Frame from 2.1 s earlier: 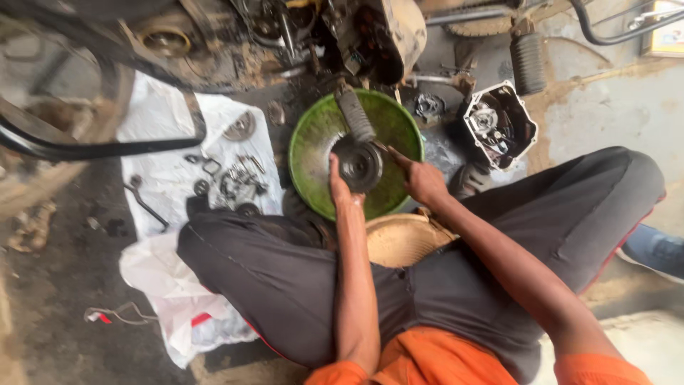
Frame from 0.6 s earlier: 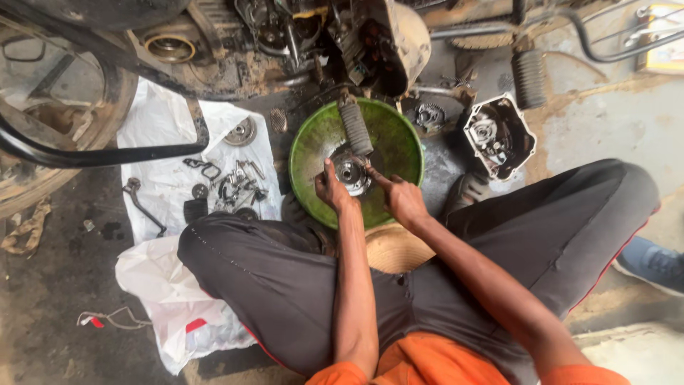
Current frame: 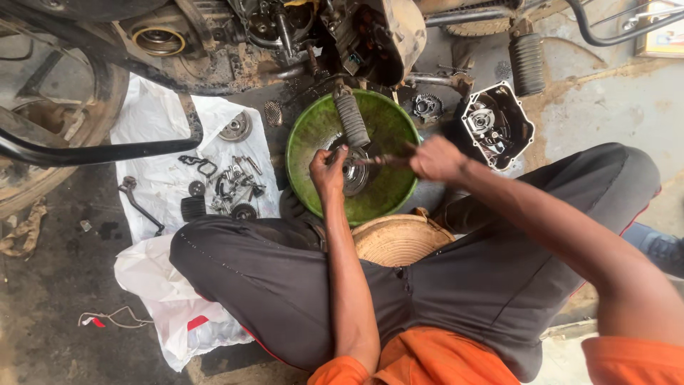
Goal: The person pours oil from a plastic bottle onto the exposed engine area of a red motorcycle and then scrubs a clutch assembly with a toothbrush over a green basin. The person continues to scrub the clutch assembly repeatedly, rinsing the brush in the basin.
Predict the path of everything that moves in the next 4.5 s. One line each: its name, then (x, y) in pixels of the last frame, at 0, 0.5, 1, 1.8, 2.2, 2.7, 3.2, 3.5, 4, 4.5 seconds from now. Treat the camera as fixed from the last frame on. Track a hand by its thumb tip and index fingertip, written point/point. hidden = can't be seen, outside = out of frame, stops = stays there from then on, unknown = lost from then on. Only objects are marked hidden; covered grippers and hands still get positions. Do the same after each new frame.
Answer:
round metal clutch assembly: (348, 171) (348, 169) (366, 167) (348, 162) (348, 163) (349, 162) (352, 162) (354, 161) (356, 164) (345, 165)
grimy toothbrush: (387, 160) (376, 187) (391, 151) (386, 146) (379, 159) (379, 147) (364, 173) (370, 165) (377, 191) (373, 202)
left hand: (344, 144)/(338, 157) (338, 144)/(333, 158) (338, 147)/(354, 143) (320, 160)/(341, 145) (319, 161)/(335, 145) (313, 158)/(331, 144) (330, 146)/(343, 133) (328, 140)/(344, 125) (323, 159)/(334, 141) (314, 168)/(321, 148)
right hand: (418, 168)/(414, 170) (397, 196)/(389, 190) (376, 160)/(387, 164) (383, 159)/(388, 155) (384, 165)/(382, 155) (384, 160)/(380, 147) (377, 193)/(360, 165) (378, 194)/(363, 171) (394, 221)/(381, 193) (397, 217)/(388, 198)

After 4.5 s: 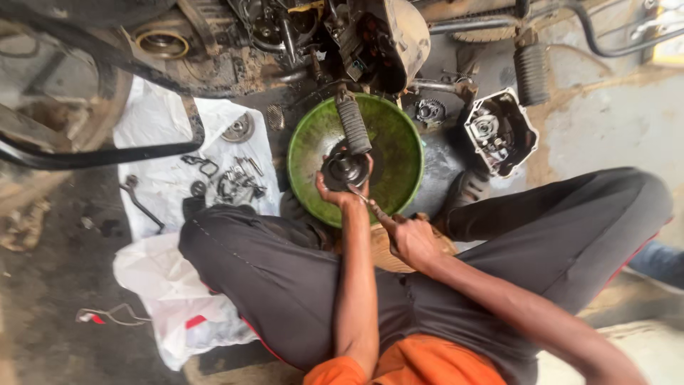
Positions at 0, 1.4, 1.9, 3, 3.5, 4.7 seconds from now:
round metal clutch assembly: (346, 170) (351, 178) (367, 179) (361, 172) (351, 168) (347, 171)
grimy toothbrush: (373, 207) (390, 172) (368, 206) (369, 201) (370, 206) (383, 156)
left hand: (315, 172)/(323, 153) (319, 168)/(338, 147) (340, 158)/(358, 144) (327, 156)/(348, 141) (318, 158)/(334, 141) (318, 169)/(326, 146)
right hand: (397, 224)/(388, 204) (383, 165)/(392, 166) (371, 216)/(368, 179) (381, 223)/(369, 187) (389, 229)/(365, 192) (381, 176)/(375, 147)

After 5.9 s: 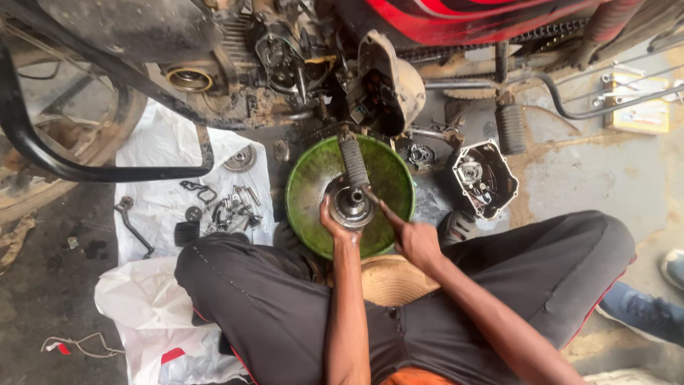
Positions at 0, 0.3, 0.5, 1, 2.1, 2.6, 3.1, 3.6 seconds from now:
round metal clutch assembly: (351, 204) (353, 206) (354, 204) (334, 203) (346, 203) (348, 203) stops
grimy toothbrush: (381, 206) (384, 206) (382, 208) (363, 242) (365, 211) (360, 215) (367, 225) (359, 236)
left hand: (322, 197)/(339, 179) (321, 195)/(338, 177) (323, 196)/(341, 177) (305, 208)/(310, 186) (311, 199)/(324, 177) (325, 192)/(328, 176) (325, 192)/(335, 176) (319, 192)/(344, 176)
right hand: (399, 245)/(386, 211) (396, 241)/(385, 209) (397, 243)/(385, 208) (382, 260)/(373, 245) (376, 240)/(366, 211) (375, 250)/(365, 214) (369, 241)/(357, 219) (368, 251)/(355, 224)

